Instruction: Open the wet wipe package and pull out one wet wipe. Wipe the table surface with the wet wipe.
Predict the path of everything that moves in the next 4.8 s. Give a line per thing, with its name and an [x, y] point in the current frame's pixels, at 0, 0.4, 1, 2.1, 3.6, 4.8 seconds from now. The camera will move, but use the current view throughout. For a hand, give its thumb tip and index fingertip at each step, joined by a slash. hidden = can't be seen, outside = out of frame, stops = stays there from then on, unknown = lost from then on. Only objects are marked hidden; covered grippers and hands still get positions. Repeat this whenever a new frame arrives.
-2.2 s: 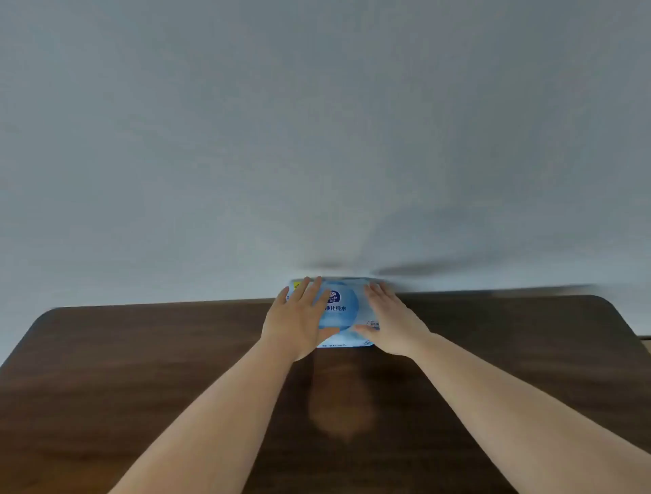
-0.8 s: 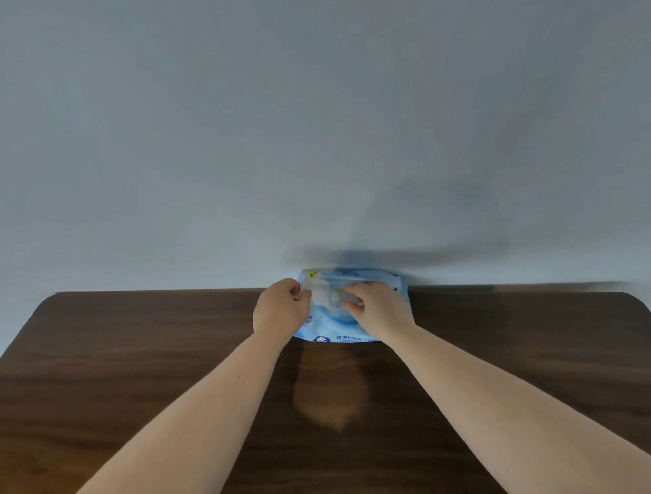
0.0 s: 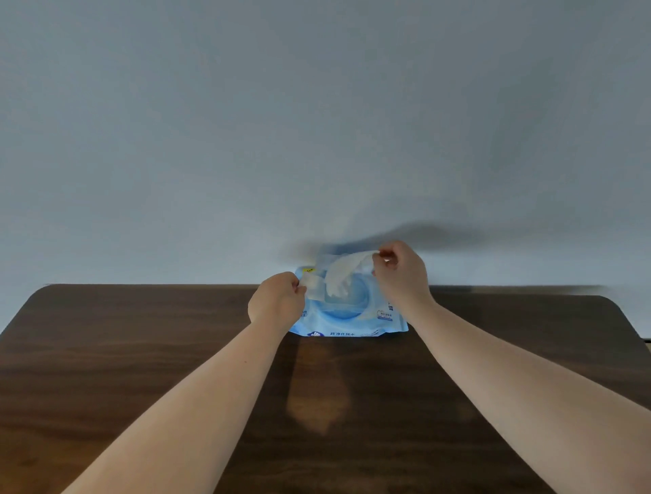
white wet wipe: [348, 271] [357, 288] [300, 324] [237, 386] [84, 371] [614, 413]
left hand: [296, 282]/[294, 294] [333, 268]/[330, 273] [292, 273]/[288, 295] [152, 408]/[138, 372] [58, 472]/[6, 429] [484, 461]/[448, 385]
right hand: [377, 256]/[375, 255] [374, 253]/[376, 258] [317, 274]/[317, 278] [225, 392]/[216, 359] [50, 391]/[66, 354] [584, 404]/[605, 384]

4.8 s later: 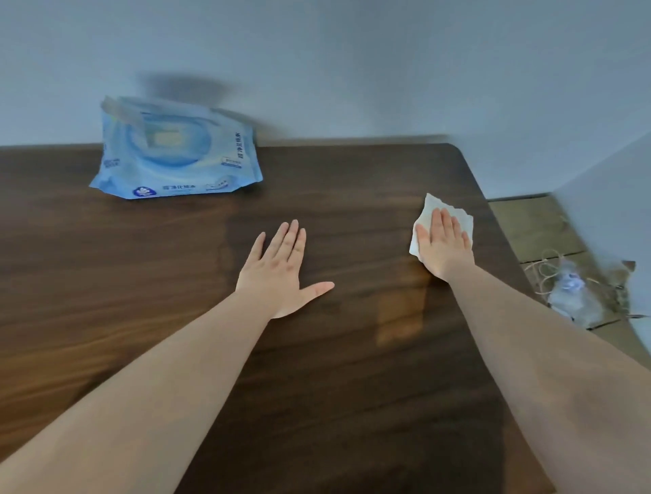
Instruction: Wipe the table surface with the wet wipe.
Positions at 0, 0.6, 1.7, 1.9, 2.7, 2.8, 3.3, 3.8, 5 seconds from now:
white wet wipe: [441, 229] [384, 226] outside outside [193, 226] [262, 218] [446, 228] [447, 265] outside
left hand: [331, 279]/[303, 225] [298, 280]/[267, 227] outside outside [31, 347]/outside [124, 319]/[85, 267] [320, 287]/[286, 233] [312, 294]/[281, 242] outside
right hand: [420, 225]/[438, 209] [364, 226]/[376, 204] outside outside [164, 229]/[180, 197] [236, 222]/[249, 193] [427, 225]/[442, 207] [427, 262]/[440, 240] outside

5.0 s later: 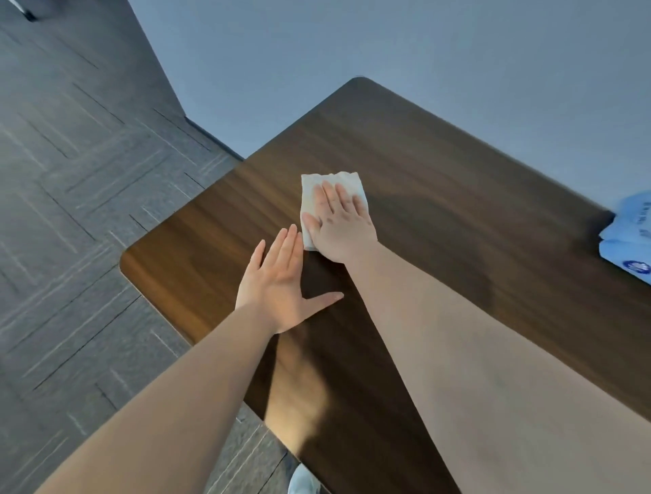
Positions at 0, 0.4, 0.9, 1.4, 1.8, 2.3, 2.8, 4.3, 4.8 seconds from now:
white wet wipe: [334, 210] [308, 191] [437, 264] outside outside outside [497, 301] [484, 370] outside
left hand: [342, 287]/[302, 226] [339, 288]/[303, 229] [383, 309]/[357, 248] outside outside outside [391, 341]/[356, 265] [424, 388]/[395, 311] outside
right hand: [310, 211]/[318, 184] [282, 193]/[290, 165] [412, 261]/[426, 233] outside outside outside [472, 294]/[486, 266] [456, 364]/[476, 327] outside

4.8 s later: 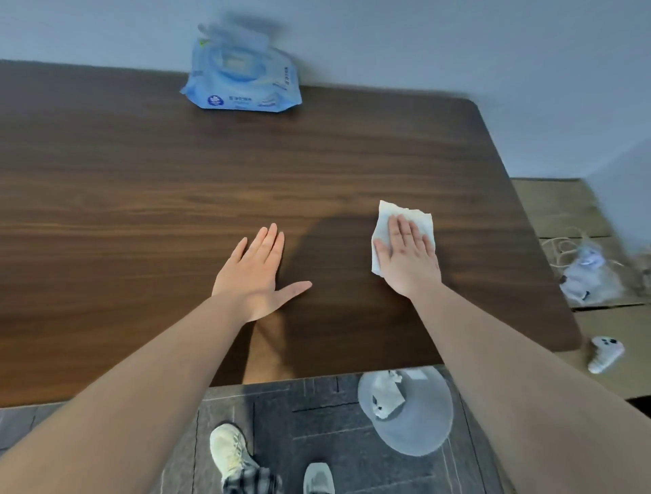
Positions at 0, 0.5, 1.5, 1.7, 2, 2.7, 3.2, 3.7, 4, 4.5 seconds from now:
white wet wipe: [403, 239] [491, 251] [23, 246] outside outside [180, 249] [451, 267] [489, 287] [390, 285] [57, 287]
left hand: [309, 279]/[279, 228] [324, 279]/[287, 229] outside outside outside [84, 313]/[44, 258] [328, 301]/[300, 242] [345, 302]/[315, 247] [263, 314]/[238, 260] outside
right hand: [381, 239]/[395, 216] [470, 248]/[488, 230] outside outside outside [148, 259]/[161, 223] [429, 264]/[444, 242] [467, 281]/[486, 263] [365, 283]/[383, 257] [11, 302]/[29, 258]

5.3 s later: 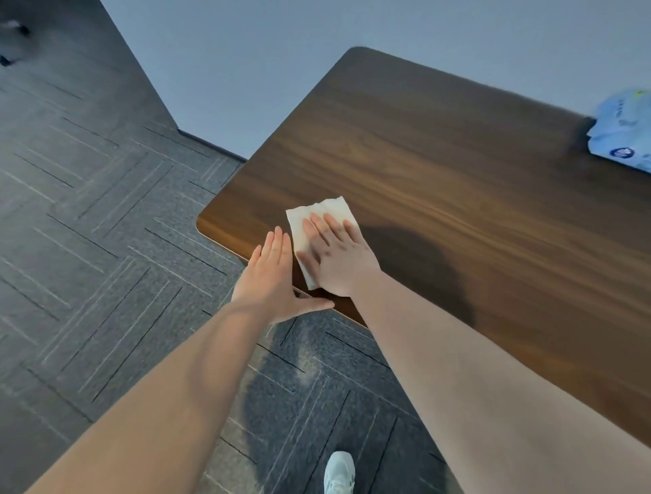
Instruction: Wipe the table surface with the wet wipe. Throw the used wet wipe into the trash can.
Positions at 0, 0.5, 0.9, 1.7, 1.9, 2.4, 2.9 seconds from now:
white wet wipe: [324, 240] [547, 339] outside outside outside outside outside
left hand: [335, 301]/[286, 228] [514, 344]/[479, 258] outside outside outside outside outside
right hand: [301, 249]/[306, 218] [523, 339]/[533, 298] outside outside outside outside outside

